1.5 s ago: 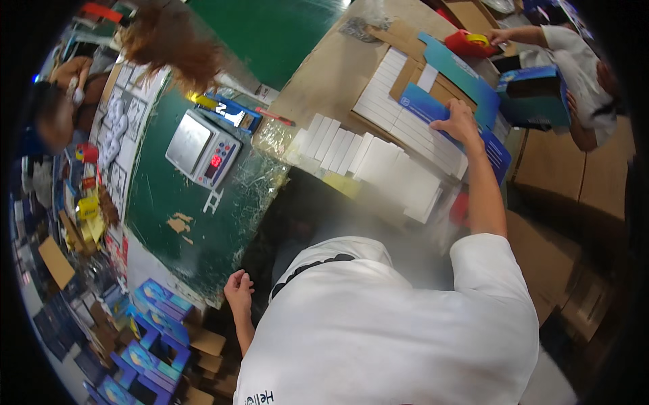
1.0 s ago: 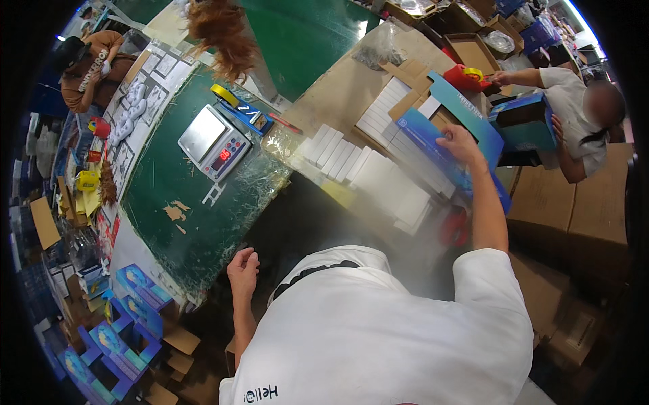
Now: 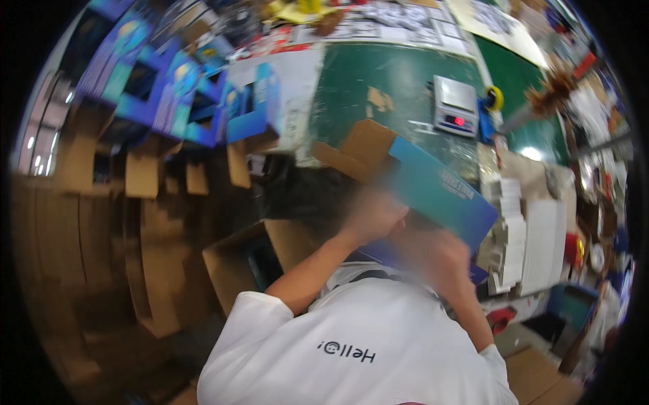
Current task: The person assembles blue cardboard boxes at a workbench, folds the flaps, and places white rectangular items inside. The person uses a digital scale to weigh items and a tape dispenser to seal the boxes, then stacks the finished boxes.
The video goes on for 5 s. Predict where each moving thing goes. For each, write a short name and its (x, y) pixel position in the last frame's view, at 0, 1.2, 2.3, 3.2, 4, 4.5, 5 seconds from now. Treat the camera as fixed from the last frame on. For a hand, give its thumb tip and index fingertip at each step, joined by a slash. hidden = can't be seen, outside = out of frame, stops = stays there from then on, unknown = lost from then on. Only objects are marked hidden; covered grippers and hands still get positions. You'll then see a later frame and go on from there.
blue whale shark cardboard box: (421, 197) (410, 183) (400, 129) (369, 56) (379, 72) (379, 89) (388, 89)
left hand: (405, 210)/(400, 213) (415, 210)/(418, 211) (361, 160)/(358, 156) (328, 79)/(336, 77) (367, 85)/(339, 58) (364, 86)/(362, 75) (380, 126)/(381, 111)
right hand: (414, 250)/(418, 243) (449, 169)/(454, 171) (426, 136)/(457, 96) (402, 92)/(399, 49) (400, 57)/(389, 56) (402, 75)/(391, 59) (393, 135)/(393, 117)

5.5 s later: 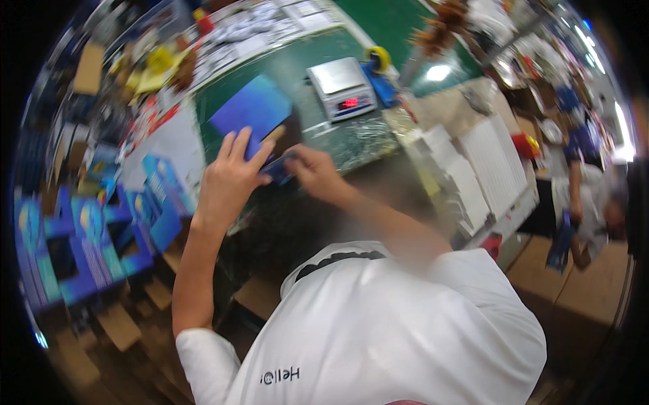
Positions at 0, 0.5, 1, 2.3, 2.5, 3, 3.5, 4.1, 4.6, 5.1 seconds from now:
blue whale shark cardboard box: (257, 124) (269, 121) (268, 121) (257, 112) (271, 125) (290, 119) (289, 118) (273, 111) (280, 111) (267, 131)
left hand: (261, 176)/(270, 144) (266, 160)/(259, 138) (258, 166)/(250, 147) (262, 157)/(263, 140) (251, 97)/(241, 83) (270, 108)/(258, 83) (268, 113)/(260, 83) (281, 108)/(267, 72) (264, 106)/(254, 95) (222, 134)/(211, 128)
right hand: (288, 160)/(286, 157) (405, 86)/(401, 90) (400, 90)/(401, 96) (275, 154)/(289, 135) (262, 171)/(272, 148) (394, 83)/(395, 94) (396, 110)/(393, 118) (292, 91)/(282, 82) (371, 88)/(370, 93) (397, 84)/(398, 89)

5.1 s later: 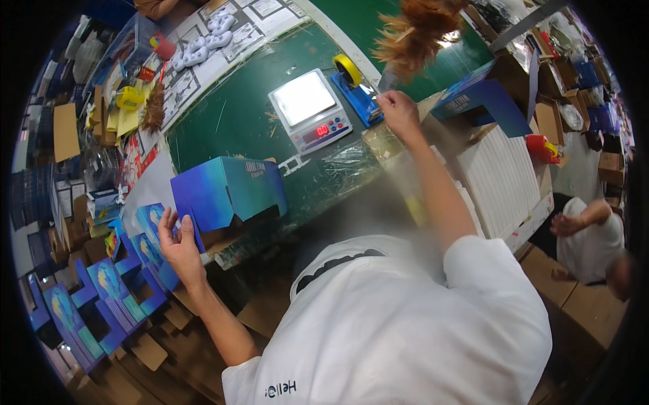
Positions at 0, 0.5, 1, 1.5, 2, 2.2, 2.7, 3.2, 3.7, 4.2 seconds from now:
blue whale shark cardboard box: (227, 195) (222, 192) (218, 203) (214, 214) (209, 189) (234, 241) (274, 250) (266, 257) (227, 272) (209, 267)
left hand: (183, 217)/(174, 207) (192, 214)/(176, 202) (203, 212)/(178, 198) (209, 250)/(200, 247) (233, 218)/(228, 215) (236, 246)/(231, 239) (263, 225)/(267, 226) (304, 287)/(301, 273) (217, 272)/(223, 228) (184, 245)/(186, 237)
right hand: (378, 96)/(382, 100) (336, 124)/(331, 129) (187, 201)/(187, 184) (191, 189)/(190, 188) (207, 154)/(194, 142) (268, 181)/(259, 186) (302, 210)/(295, 196) (336, 258)/(323, 243) (291, 274)/(276, 268) (184, 220)/(179, 217)

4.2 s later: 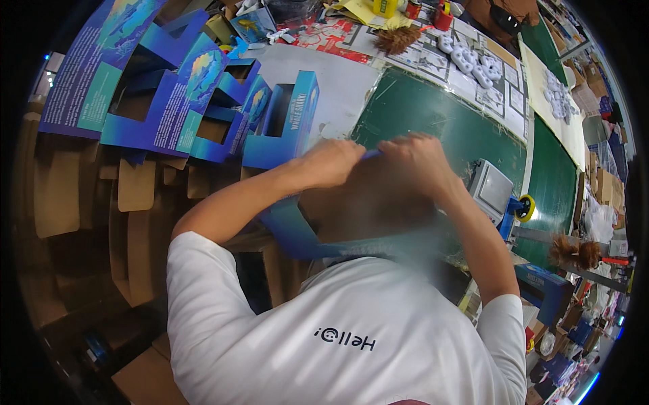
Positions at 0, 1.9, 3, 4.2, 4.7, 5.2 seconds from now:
right hand: (394, 159)/(389, 150) (351, 193)/(346, 190) (344, 195)/(344, 183) (58, 137)/(54, 77) (504, 306)/(505, 303) (548, 301)/(554, 299)

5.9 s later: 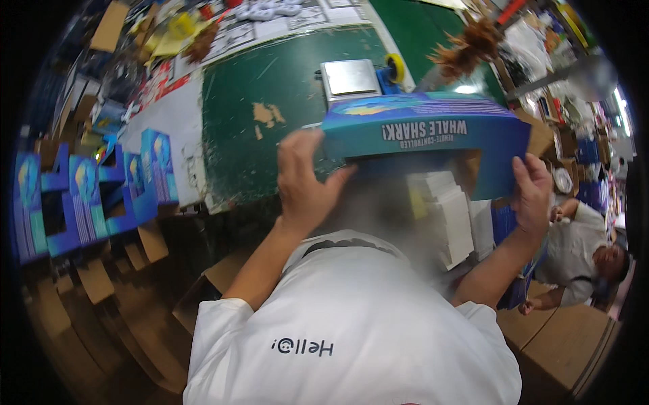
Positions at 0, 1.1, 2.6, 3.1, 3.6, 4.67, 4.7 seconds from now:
blue whale shark cardboard box: (426, 142) (228, 158) (139, 178) (129, 174) (133, 166) stops
left hand: (346, 166)/(322, 132) (164, 180)/(161, 168) (133, 184)/(113, 169) (136, 182)/(121, 164) (245, 179)/(244, 165) (360, 179)/(358, 169) (355, 182)/(353, 171)
right hand: (515, 158)/(511, 157) (309, 172)/(317, 167) (176, 201)/(178, 190) (274, 168)/(280, 164) (385, 194)/(385, 194) (455, 178)/(467, 164) (455, 178)/(466, 163)

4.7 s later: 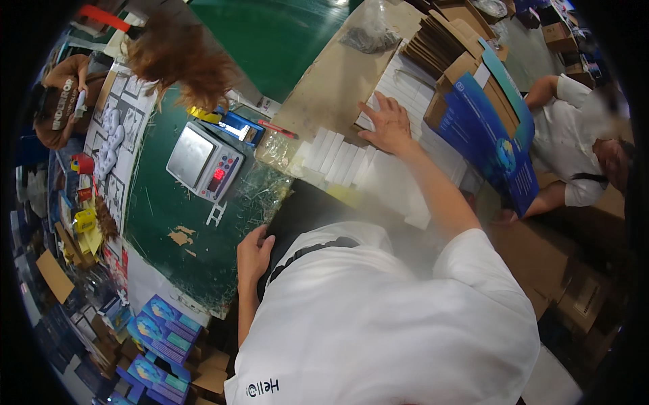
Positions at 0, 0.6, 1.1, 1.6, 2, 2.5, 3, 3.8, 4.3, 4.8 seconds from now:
small white rectangular box: hidden hidden hidden (242, 205) (193, 150) (190, 149) (243, 206) (239, 212) (239, 212) hidden
small white rectangular box: hidden hidden hidden (254, 180) (268, 189) (231, 146) (195, 149) (195, 156) (198, 159) (242, 209)
stack of small white boxes: hidden hidden hidden hidden hidden hidden hidden (388, 105) (386, 100) (202, 160)
left hand: (272, 236)/(265, 225) (267, 246)/(260, 235) (263, 239)/(256, 229) (240, 207)/(235, 188) (188, 149)/(180, 137) (198, 163)/(186, 144) (246, 217)/(233, 197) (178, 170)/(186, 138) (190, 175)/(195, 150) (252, 223)/(235, 200)
right hand: (364, 131)/(363, 105) (374, 120)/(374, 104) (382, 121)/(380, 91) (252, 182)/(256, 167) (267, 178)/(274, 163) (238, 152)/(246, 128) (237, 144)/(239, 129) (383, 120)/(385, 92) (387, 112)/(393, 80) (193, 157)/(200, 134)

